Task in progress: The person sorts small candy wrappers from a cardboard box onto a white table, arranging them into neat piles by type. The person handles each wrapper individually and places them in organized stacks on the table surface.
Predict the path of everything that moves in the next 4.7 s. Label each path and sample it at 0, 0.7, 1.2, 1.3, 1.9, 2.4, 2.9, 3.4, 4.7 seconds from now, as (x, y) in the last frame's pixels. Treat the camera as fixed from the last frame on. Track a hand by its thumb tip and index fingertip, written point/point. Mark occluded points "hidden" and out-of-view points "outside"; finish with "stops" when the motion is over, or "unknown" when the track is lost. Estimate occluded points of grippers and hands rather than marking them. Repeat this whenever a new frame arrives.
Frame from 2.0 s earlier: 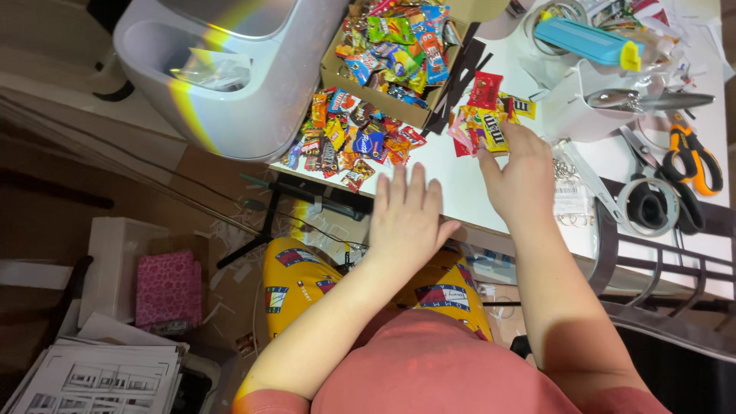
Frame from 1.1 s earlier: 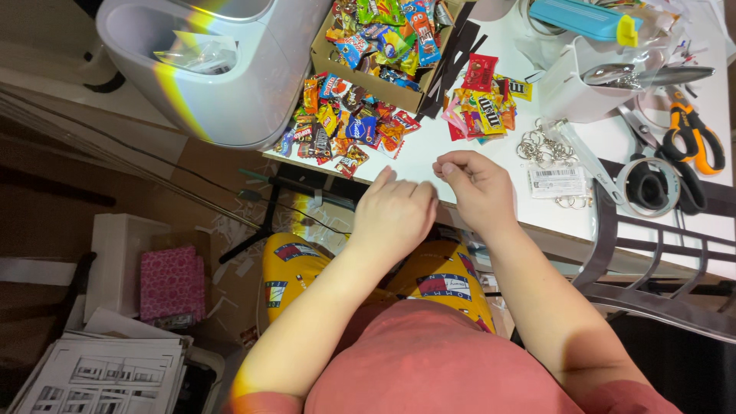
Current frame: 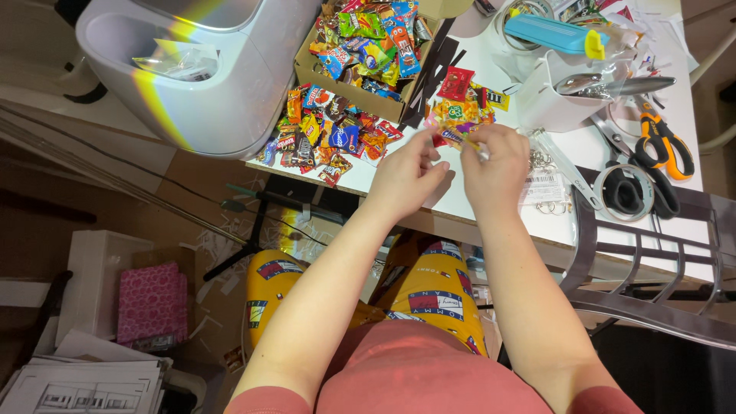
yellow M&M's wrapper with white back: (446, 161) (441, 160) (441, 152) (440, 152) (438, 157) (423, 133) (419, 153) (424, 159) (423, 166)
yellow M&M's wrapper: (493, 99) (493, 99) (478, 92) (477, 92) (480, 92) (451, 126) (443, 151) (434, 156) (474, 163)
left hand: (446, 166)/(435, 130) (435, 155)/(434, 154) (435, 154)/(434, 157) (434, 153)/(434, 155) (438, 165)/(435, 158) (422, 152)/(428, 140) (411, 162)/(417, 145) (415, 169)/(426, 152) (442, 210)/(441, 192)
right hand: (471, 144)/(470, 138) (504, 114)/(498, 83) (488, 107)/(493, 82) (489, 108)/(494, 80) (482, 111)/(492, 95) (455, 146)/(459, 125) (449, 163)/(454, 143) (433, 167)/(449, 136) (487, 151)/(494, 146)

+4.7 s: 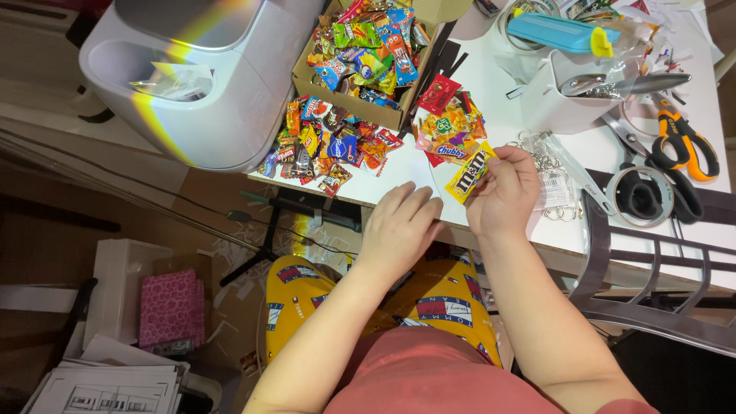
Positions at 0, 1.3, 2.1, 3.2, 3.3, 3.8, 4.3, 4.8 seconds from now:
yellow M&M's wrapper: (471, 173) (409, 180) (391, 172) stops
orange Chubby wrapper: (451, 152) (451, 152) (453, 139) (447, 157) (447, 157) (447, 157) (429, 170) (411, 182)
orange Tic Tac wrappers: (444, 125) (444, 125) (444, 125) (451, 120) (438, 137) (462, 126) (451, 110) (451, 110)
left hand: (443, 220)/(441, 201) (418, 206)/(418, 193) (420, 224)/(420, 188) (424, 218)/(424, 190) (424, 212)/(418, 182) (429, 219)/(427, 192) (423, 226)/(422, 197) (418, 200)/(430, 198)
right hand: (488, 158)/(495, 153) (426, 193)/(427, 185) (459, 153)/(467, 137) (478, 135)/(488, 123) (467, 150)/(476, 132) (495, 144)/(498, 135) (461, 159)/(468, 156) (427, 195)/(422, 192)

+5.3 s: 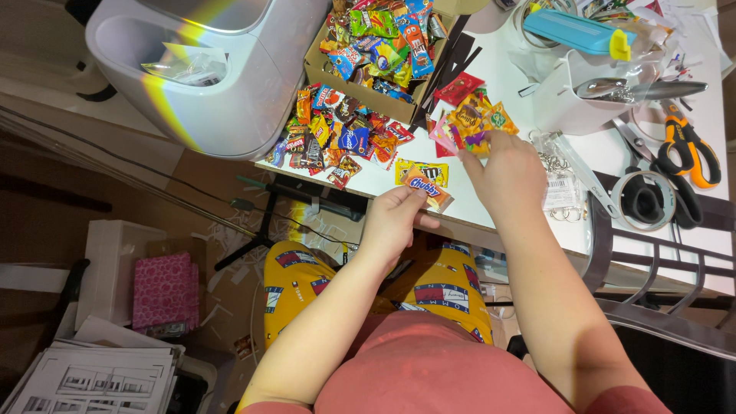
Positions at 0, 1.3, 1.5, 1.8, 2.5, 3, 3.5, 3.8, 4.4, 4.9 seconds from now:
orange Chubby wrapper: (427, 187) (427, 188) (428, 188) (426, 188) (427, 185) (421, 188) (416, 185) (418, 185) (394, 202) (396, 200)
yellow and green Chubby wrapper: hidden (505, 106) (491, 105) (480, 111) (457, 171) (454, 180) (450, 189) (444, 164) hidden hidden
red candy wrapper: hidden hidden hidden hidden (447, 157) (428, 172) (446, 164) (438, 173) (437, 160) (446, 153)
left hand: (420, 193)/(431, 204) (423, 194)/(432, 200) (423, 195)/(434, 200) (423, 194)/(432, 200) (425, 191)/(433, 196) (430, 189)/(434, 191) (429, 186)/(424, 179) (436, 186)/(428, 180) (407, 201)/(405, 191) (409, 202)/(408, 191)
right hand: (468, 154)/(489, 141) (518, 130)/(538, 115) (518, 131)/(544, 110) (517, 132)/(515, 126) (477, 164)/(484, 148) (438, 188)/(449, 158) (457, 170)/(462, 147) (449, 180)/(457, 151) (451, 167)/(453, 155) (455, 159)/(454, 153)

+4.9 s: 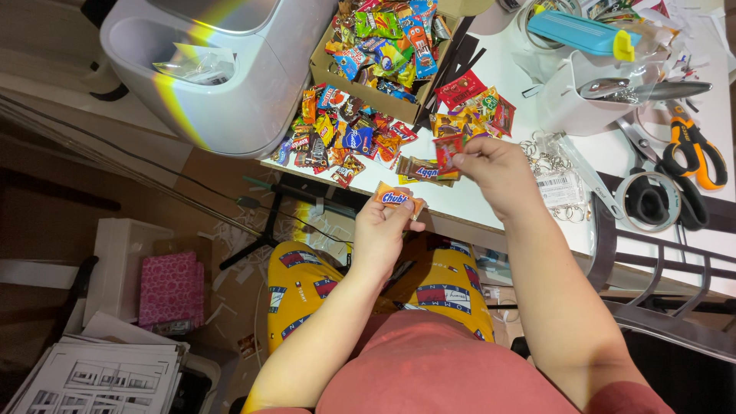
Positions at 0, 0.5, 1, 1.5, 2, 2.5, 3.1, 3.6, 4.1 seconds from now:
orange Chubby wrapper: (398, 199) (415, 188) (407, 190) (420, 191) (419, 193) (420, 194) (399, 193) (383, 198) (384, 200)
yellow and green Chubby wrapper: hidden (439, 185) (428, 179) (437, 173) (437, 182) (440, 183) (418, 180) (401, 184) (402, 186)
red candy wrapper: (449, 153) (438, 171) (473, 155) (441, 183) (492, 115) (492, 117) (474, 136) (431, 175) (431, 175)
dark red candy wrapper: (503, 115) (503, 115) (503, 115) (503, 115) (503, 115) (507, 102) (472, 122) (441, 177) (441, 177)
left hand: (411, 201)/(411, 190) (426, 188)/(433, 186) (423, 197)/(422, 191) (434, 201)/(434, 190) (431, 202)/(432, 198) (434, 201)/(432, 200) (415, 201)/(413, 200) (399, 205)/(397, 203) (401, 206)/(401, 205)
right hand: (457, 159)/(456, 153) (446, 183)/(451, 152) (478, 165)/(489, 140) (447, 187)/(450, 171) (495, 124)/(503, 122) (492, 128)/(501, 126) (472, 147)/(487, 116) (453, 155)/(449, 139) (472, 143)/(471, 142)

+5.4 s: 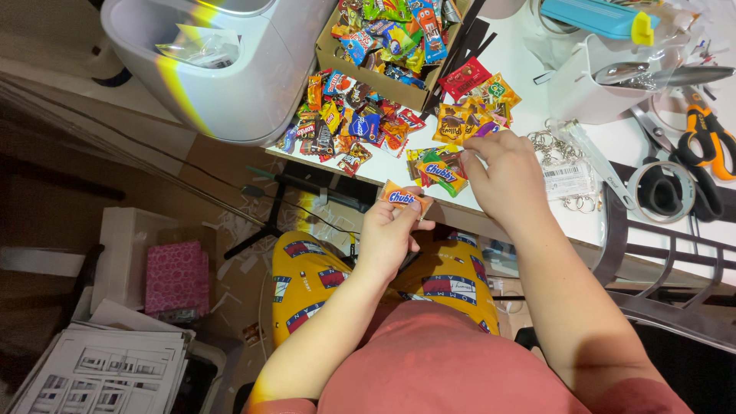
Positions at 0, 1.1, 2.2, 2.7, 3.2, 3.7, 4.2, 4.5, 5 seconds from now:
orange Chubby wrapper: (405, 199) (402, 192) (401, 190) (396, 183) (401, 190) stops
yellow and brown candy wrappers: (458, 125) (458, 126) (428, 161) (423, 165) stops
purple candy wrappers: (488, 128) (488, 128) (488, 128) (473, 118) (485, 120) (496, 118) (496, 120) (445, 152) (435, 157)
left hand: (416, 204)/(421, 191) (413, 199)/(417, 183) (413, 195)/(417, 180) (406, 191)/(410, 175) (410, 197)/(414, 181) stops
right hand: (471, 155)/(465, 146) (478, 122)/(487, 112) (451, 149)/(453, 149) (468, 138)/(490, 113) (480, 143)/(507, 102) (495, 127)/(505, 110) (497, 126)/(505, 116) (453, 152)/(455, 141) (441, 164)/(448, 151)

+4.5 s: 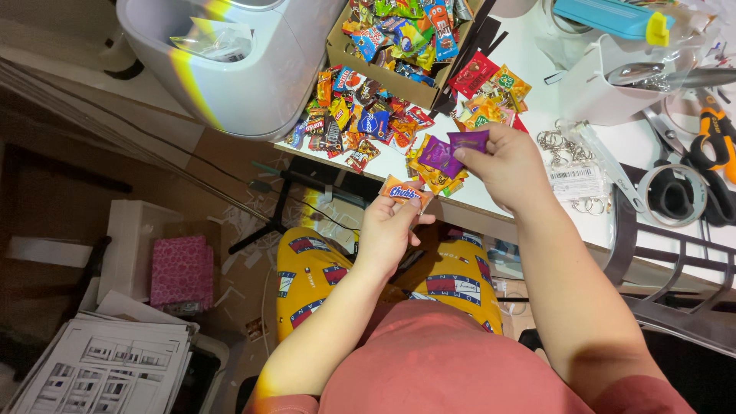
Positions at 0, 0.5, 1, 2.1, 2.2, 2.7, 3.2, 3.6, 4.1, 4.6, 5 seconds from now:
orange Chubby wrapper: (406, 193) (404, 192) (407, 193) (407, 186) (407, 185) (405, 187) (404, 192) (408, 190) (412, 191) (413, 194) (430, 183)
purple candy wrappers: (453, 151) (444, 156) (435, 152) stops
orange Tic Tac wrappers: (508, 83) (508, 83) (508, 83) (503, 84) (504, 84) (518, 84) (443, 165) stops
orange Chubby wrapper: hidden hidden hidden (489, 113) (489, 113) (489, 113) (489, 113) (485, 116) (479, 130) (480, 135) hidden
left hand: (416, 200)/(421, 184) (414, 200)/(419, 184) (418, 201)/(422, 185) (418, 191)/(422, 178) (418, 190)/(421, 176) (416, 191)/(421, 177) (415, 199)/(420, 184) (414, 197)/(423, 183) (414, 193)/(426, 183) (412, 194)/(427, 184) (431, 182)/(446, 178)
right hand: (459, 152)/(462, 141) (447, 163)/(455, 151) (484, 133)/(499, 110) (506, 97)/(524, 80) (508, 95)/(527, 80) (522, 82)/(535, 78) (465, 132)/(468, 126) (485, 133)/(495, 121) (498, 140)/(494, 136) (486, 145)/(490, 129) (497, 132)/(496, 132)

